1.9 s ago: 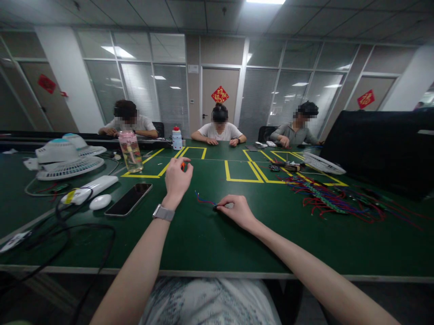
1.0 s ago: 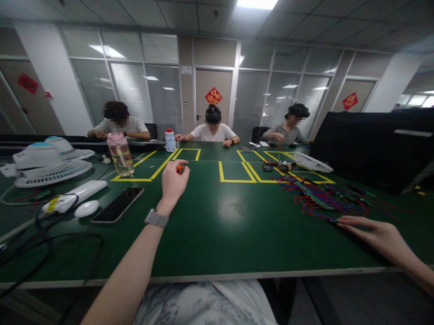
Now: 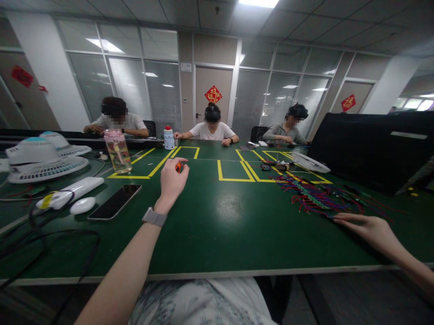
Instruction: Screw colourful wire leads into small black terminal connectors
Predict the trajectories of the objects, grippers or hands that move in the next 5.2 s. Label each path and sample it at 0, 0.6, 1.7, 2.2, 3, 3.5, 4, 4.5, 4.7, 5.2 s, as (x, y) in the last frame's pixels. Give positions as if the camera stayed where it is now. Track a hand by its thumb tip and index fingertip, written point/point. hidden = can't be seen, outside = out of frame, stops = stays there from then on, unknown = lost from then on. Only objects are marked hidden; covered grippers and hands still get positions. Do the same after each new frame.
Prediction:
right hand: (338, 222)/(336, 220) (334, 219)/(335, 219) (337, 221)/(339, 221) (335, 220)/(336, 221) (333, 217)/(331, 217) (331, 216)/(330, 216) (329, 212)/(327, 213) stops

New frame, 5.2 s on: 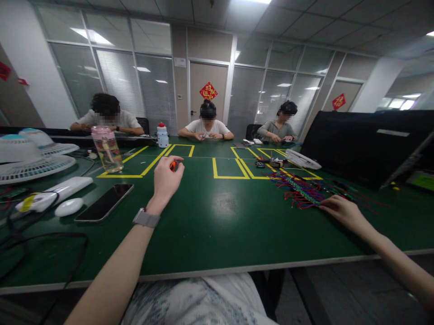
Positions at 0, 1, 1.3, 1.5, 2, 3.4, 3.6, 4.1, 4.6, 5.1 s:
orange and black screwdriver: (174, 165) (174, 165) (174, 165) (174, 165) (174, 166) (181, 168) (183, 170) (196, 173) (210, 181) (212, 182)
small terminal connector with coloured wires: hidden hidden hidden hidden hidden (232, 178) (224, 194) (213, 208) (211, 212) (212, 212)
left hand: (181, 164)/(183, 161) (181, 164)/(183, 161) (181, 164)/(183, 161) (181, 164)/(183, 161) (181, 163)/(184, 161) (187, 167)/(191, 164) (189, 167)/(192, 164) (198, 165)/(200, 158) (216, 174)/(214, 168) (217, 175)/(216, 170)
right hand: (319, 206)/(320, 206) (322, 205)/(320, 208) (321, 206)/(321, 207) (316, 201)/(313, 195) (246, 170)/(252, 165) (237, 178)/(231, 167) (230, 190)/(220, 178) (220, 210)/(216, 198) (217, 215)/(212, 200) (217, 215)/(212, 201)

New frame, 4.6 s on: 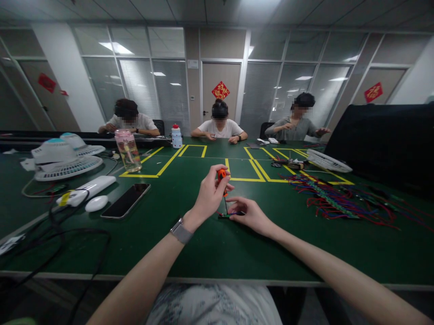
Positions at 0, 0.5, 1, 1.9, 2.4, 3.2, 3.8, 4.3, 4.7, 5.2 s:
orange and black screwdriver: (224, 184) (225, 185) (226, 186) (231, 181) (228, 186) (225, 183) (232, 189) (229, 188) (225, 188) (223, 189)
left hand: (230, 177)/(228, 171) (231, 178)/(230, 172) (232, 179)/(231, 173) (237, 180)/(242, 173) (233, 178)/(236, 171) (230, 175)/(231, 167) (235, 175)/(245, 174) (232, 171)/(241, 168) (228, 172)/(232, 170) (234, 178)/(232, 173)

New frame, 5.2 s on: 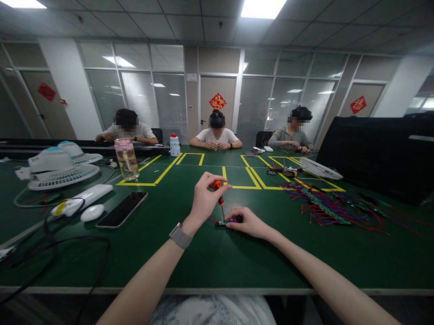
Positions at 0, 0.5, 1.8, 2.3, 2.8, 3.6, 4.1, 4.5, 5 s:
left hand: (230, 185)/(228, 181) (225, 181)/(224, 175) (223, 180)/(223, 172) (221, 180)/(224, 170) (218, 179)/(226, 172) (219, 179)/(224, 170) (219, 180)/(226, 171) (226, 184)/(226, 177) (222, 182)/(226, 171)

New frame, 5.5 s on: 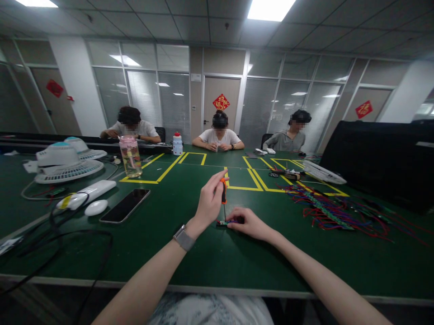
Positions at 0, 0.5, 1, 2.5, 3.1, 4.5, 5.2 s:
left hand: (222, 182)/(229, 171) (226, 182)/(231, 175) (231, 186)/(230, 178) (229, 186)/(233, 183) (232, 186)/(233, 182) (224, 181)/(230, 174) (222, 181)/(230, 172)

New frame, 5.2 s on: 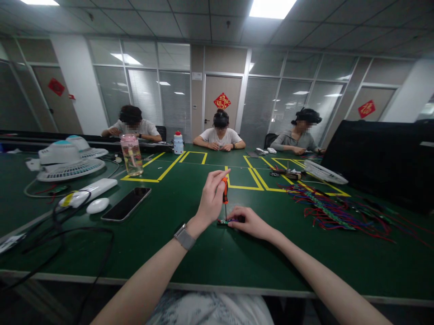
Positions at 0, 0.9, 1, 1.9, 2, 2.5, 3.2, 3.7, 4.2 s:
left hand: (223, 180)/(231, 171) (225, 180)/(231, 173) (231, 185)/(232, 179) (222, 180)/(231, 171) (222, 180)/(228, 168) (229, 182)/(233, 175) (231, 184)/(234, 177) (232, 186)/(233, 176) (228, 183)/(231, 174)

